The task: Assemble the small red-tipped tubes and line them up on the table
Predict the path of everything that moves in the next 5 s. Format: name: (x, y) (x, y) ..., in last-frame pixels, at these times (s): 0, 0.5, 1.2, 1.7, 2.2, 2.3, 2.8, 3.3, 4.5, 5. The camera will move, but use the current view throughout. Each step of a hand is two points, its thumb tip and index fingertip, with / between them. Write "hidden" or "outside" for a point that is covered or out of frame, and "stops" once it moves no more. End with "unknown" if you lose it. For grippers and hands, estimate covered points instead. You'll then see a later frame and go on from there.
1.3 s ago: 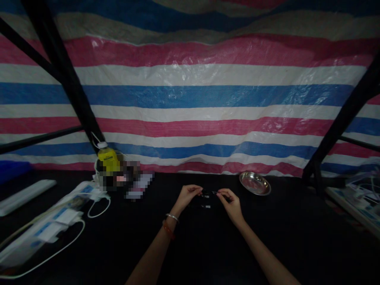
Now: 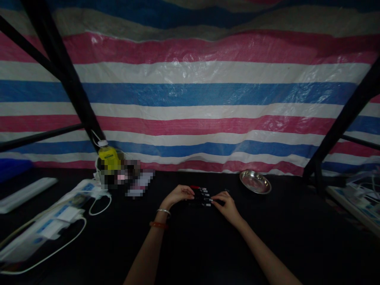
left hand: (195, 199)/(194, 195) (194, 198)/(194, 195) (193, 200)/(195, 195) (196, 187)/(194, 190) (209, 195)/(208, 192) (213, 200)/(213, 195) (229, 217)/(228, 199) (229, 216)/(229, 202) (227, 215)/(230, 215) (222, 208)/(230, 209)
right hand: (212, 201)/(210, 199) (212, 202)/(209, 200) (213, 201)/(209, 201) (233, 189)/(229, 187) (228, 193)/(230, 187) (227, 193)/(229, 189) (227, 196)/(221, 187) (226, 194)/(221, 192) (229, 188)/(228, 189) (227, 188)/(230, 190)

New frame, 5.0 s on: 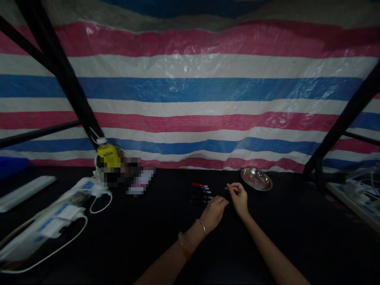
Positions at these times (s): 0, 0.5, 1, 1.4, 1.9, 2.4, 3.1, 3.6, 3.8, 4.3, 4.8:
black pen-like tube with white end: (201, 192) (201, 192) (201, 192) (201, 192) (201, 192) (201, 192) (201, 192) (201, 191) (201, 191) (201, 187) (210, 186)
small dark tube tip: (226, 188) (222, 190) (222, 190) (221, 191) (219, 192) (220, 192) (223, 191) (234, 182) (232, 182) (235, 182) (226, 186)
left hand: (224, 205)/(231, 206) (221, 199)/(227, 196) (219, 197)/(226, 196) (219, 196)/(223, 192) (219, 196)/(217, 184) (202, 181)/(202, 178) (197, 190)/(196, 188) (197, 192)/(196, 189) (198, 193)/(196, 189) (197, 190)/(195, 188) (205, 190)/(204, 187)
right hand: (229, 185)/(231, 187) (223, 188)/(227, 190) (225, 187)/(228, 189) (222, 190)/(223, 192) (222, 189)/(222, 189) (220, 192)/(220, 193) (223, 189)/(224, 187) (236, 181)/(237, 181) (232, 183)/(234, 181) (235, 180)/(236, 188) (228, 184)/(227, 189)

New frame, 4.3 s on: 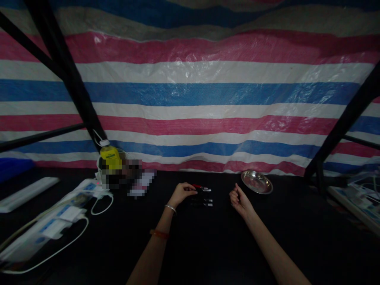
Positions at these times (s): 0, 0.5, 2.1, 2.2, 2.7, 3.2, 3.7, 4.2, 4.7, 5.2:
black pen-like tube with white end: (201, 190) (210, 189) (214, 196) (214, 196) (205, 186) (211, 191) (207, 189) (206, 190) (202, 195) (202, 196)
small dark tube tip: (235, 185) (226, 189) hidden hidden hidden hidden hidden hidden hidden hidden
left hand: (197, 192)/(196, 191) (205, 193)/(204, 190) (212, 198)/(211, 195) (213, 198)/(212, 195) (203, 187)/(202, 187) (205, 191)/(205, 189) (201, 187)/(200, 188) (199, 185)/(198, 189) (195, 190)/(195, 194) (195, 191)/(194, 195)
right hand: (235, 183)/(236, 191) (229, 186)/(227, 192) (226, 194)/(223, 187) (226, 196)/(224, 186) (224, 199)/(225, 185) (220, 198)/(217, 190) (218, 196)/(216, 191) (215, 195)/(213, 193) (213, 197)/(211, 195) (213, 199)/(211, 196)

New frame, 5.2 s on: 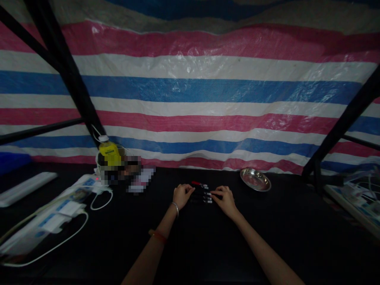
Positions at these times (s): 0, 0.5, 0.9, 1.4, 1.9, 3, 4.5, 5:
left hand: (194, 188)/(193, 192) (193, 188)/(193, 192) (193, 186)/(192, 192) (217, 198)/(219, 196) (231, 204)/(233, 199) (226, 201)/(228, 201) (224, 192)/(228, 191) (225, 193)/(230, 191)
right hand: (212, 196)/(210, 193) (216, 191)/(213, 188) (231, 184)/(228, 185) (232, 192)/(227, 189) (236, 203)/(227, 194) (228, 197)/(227, 194) (231, 191)/(228, 191) (232, 189)/(230, 188)

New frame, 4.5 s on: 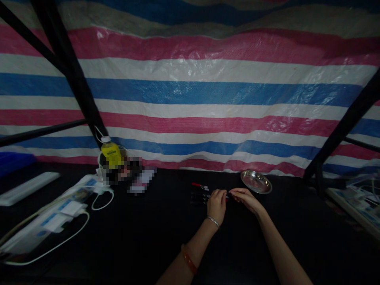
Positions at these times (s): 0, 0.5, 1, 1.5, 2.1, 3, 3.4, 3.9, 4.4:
black pen-like tube with white end: (200, 188) (200, 188) (200, 188) (200, 188) (202, 186) (205, 185) (207, 185) (212, 187) (213, 188)
small dark tube tip: (229, 195) (229, 194) (228, 194) (225, 192) (226, 188) stops
left hand: (224, 194)/(229, 192) (225, 195)/(230, 193) (226, 196)/(229, 194) (225, 194)/(225, 193) (210, 189)/(198, 180) (210, 183)/(208, 183) (215, 185)/(212, 189) (219, 187)/(216, 190) (220, 189)/(220, 186)
right hand: (232, 193)/(228, 193) (232, 191)/(230, 190) (228, 190)/(227, 190) (227, 193)/(225, 191) (230, 187)/(229, 187) stops

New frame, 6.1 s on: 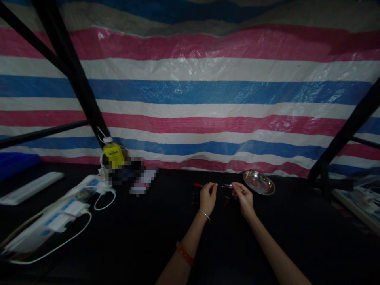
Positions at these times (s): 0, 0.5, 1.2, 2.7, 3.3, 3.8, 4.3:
black pen-like tube with white end: (222, 186) (219, 185) (218, 186) (203, 191) stops
left hand: (216, 184)/(219, 187) (210, 180)/(209, 182) (211, 181)/(213, 185) (195, 190)/(197, 188) stops
right hand: (233, 185)/(233, 184) (229, 187)/(229, 185) (229, 184)/(227, 178) (213, 193)/(212, 191) (217, 193)/(214, 190) (227, 204)/(224, 196) (227, 202)/(224, 201)

